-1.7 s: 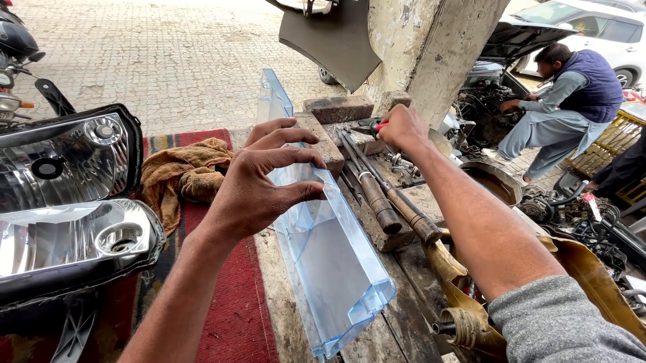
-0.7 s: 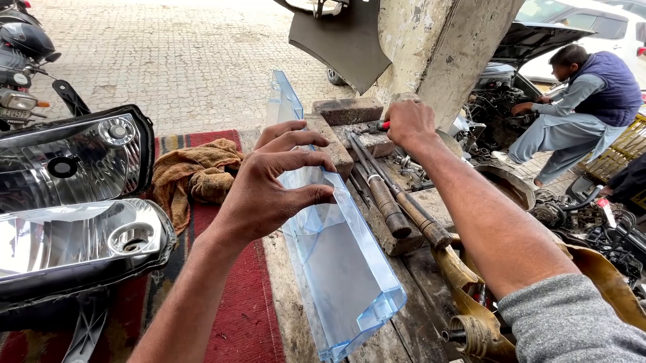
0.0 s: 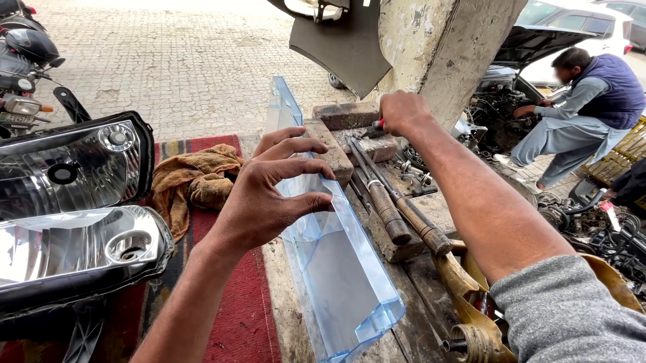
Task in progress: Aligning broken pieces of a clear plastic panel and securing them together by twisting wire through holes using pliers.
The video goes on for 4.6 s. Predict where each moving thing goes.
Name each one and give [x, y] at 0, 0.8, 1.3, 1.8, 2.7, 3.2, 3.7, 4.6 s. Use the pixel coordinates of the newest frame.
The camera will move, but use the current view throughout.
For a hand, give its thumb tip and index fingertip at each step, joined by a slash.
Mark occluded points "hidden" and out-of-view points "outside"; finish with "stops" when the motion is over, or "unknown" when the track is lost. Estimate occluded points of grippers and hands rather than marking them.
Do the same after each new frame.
red and black needle-nose pliers: [380, 125] [387, 128] [385, 126] [380, 131] [385, 135] [388, 135] [383, 135] [377, 135]
left hand: [335, 205]/[330, 181] [335, 204]/[332, 181] [335, 204]/[331, 180] [332, 202]/[330, 178] [327, 205]/[322, 180] [326, 205]/[323, 181] [320, 206]/[321, 184] [319, 205]/[321, 184]
right hand: [378, 131]/[389, 128] [386, 131]/[392, 133] [388, 133]/[390, 134] [384, 134]/[388, 137] [388, 147]/[391, 147] [389, 145]/[393, 145] [383, 143]/[390, 142] [379, 139]/[384, 146]

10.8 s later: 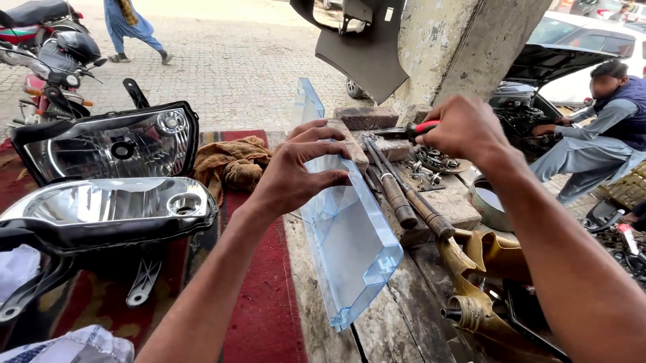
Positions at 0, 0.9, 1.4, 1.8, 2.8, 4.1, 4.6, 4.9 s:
red and black needle-nose pliers: [416, 130] [427, 153] [412, 157] [408, 163] [421, 149] [430, 166] stops
right hand: [423, 143]/[416, 137] [433, 169]/[443, 159] [425, 172]/[432, 159] [425, 174]/[443, 169] [457, 153]/[438, 147] [453, 175]/[433, 161] [449, 176]/[434, 164] [443, 181]/[432, 166]

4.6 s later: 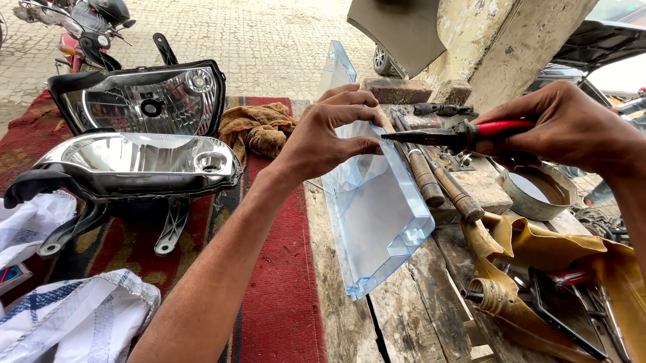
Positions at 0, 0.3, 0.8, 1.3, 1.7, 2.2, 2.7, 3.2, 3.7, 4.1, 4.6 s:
red and black needle-nose pliers: [470, 133] [469, 134] [486, 127] [398, 257] stops
right hand: [488, 147]/[472, 133] [481, 151]/[470, 135] [483, 147]/[481, 143] [421, 185]/[421, 191] [480, 157]/[511, 176] [493, 147]/[526, 166] [447, 112]/[426, 104] [415, 138]/[393, 122] [420, 136]/[392, 123] [424, 147]/[389, 127] [409, 125]/[392, 119]

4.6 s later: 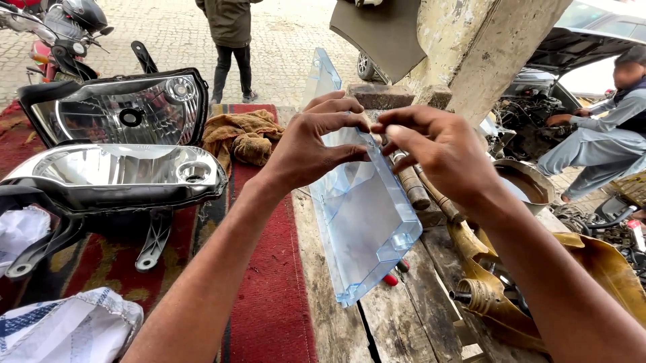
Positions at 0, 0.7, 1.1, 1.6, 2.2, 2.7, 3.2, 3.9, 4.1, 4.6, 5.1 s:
clear blue-tinted cracked plastic panel: [346, 179] [365, 162] [358, 145] [315, 101] [286, 75] [305, 85] [317, 84] [313, 82] [309, 79] stops
red and black needle-nose pliers: [390, 271] [390, 271] [390, 271] [390, 271] [390, 271] [363, 247] [431, 190] [415, 112] [405, 112] stops
left hand: [370, 157]/[371, 130] [322, 111]/[303, 97] [274, 115]/[270, 124] [210, 64]/[265, 73] [205, 42]/[240, 55] [226, 43]/[258, 58] [248, 56]/[280, 80] [256, 57]/[283, 83] stops
right hand: [391, 134]/[375, 127] [415, 140]/[402, 134] [412, 141]/[403, 129] [405, 146]/[393, 118] [355, 172]/[368, 159] [360, 254]/[370, 245] [431, 183]/[416, 194] [417, 123]/[420, 123] [414, 119]/[413, 120] stops

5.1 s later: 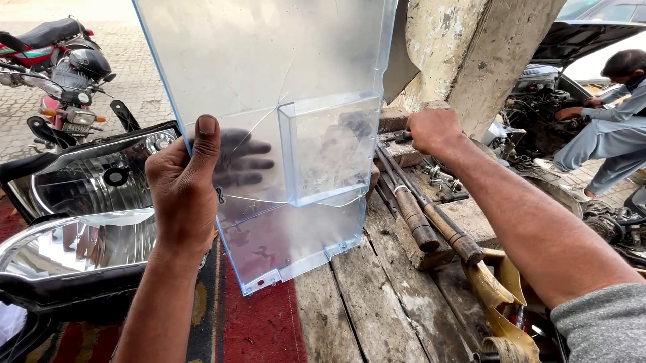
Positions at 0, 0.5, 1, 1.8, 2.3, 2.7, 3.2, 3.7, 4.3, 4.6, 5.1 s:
red and black needle-nose pliers: [406, 135] [411, 138] [412, 136] [406, 135] [409, 132] [412, 133] [418, 131] [422, 143] [421, 144] stops
left hand: [212, 121]/[250, 140] [212, 121]/[250, 139] [211, 121]/[249, 140] [210, 121]/[249, 140] [212, 122]/[249, 141] [213, 121]/[250, 139] [214, 122]/[252, 140] [214, 121]/[252, 141] [215, 121]/[252, 140] [214, 121]/[252, 140] [203, 116]/[247, 123]
right hand: [412, 143]/[416, 140] [421, 144]/[411, 138] [421, 143]/[414, 137] [415, 139]/[412, 137] [418, 138]/[415, 137] [421, 138]/[414, 135] [427, 137]/[424, 139] [419, 147]/[420, 152] [427, 151]/[421, 147] [428, 151]/[420, 145] [426, 156]/[420, 144]

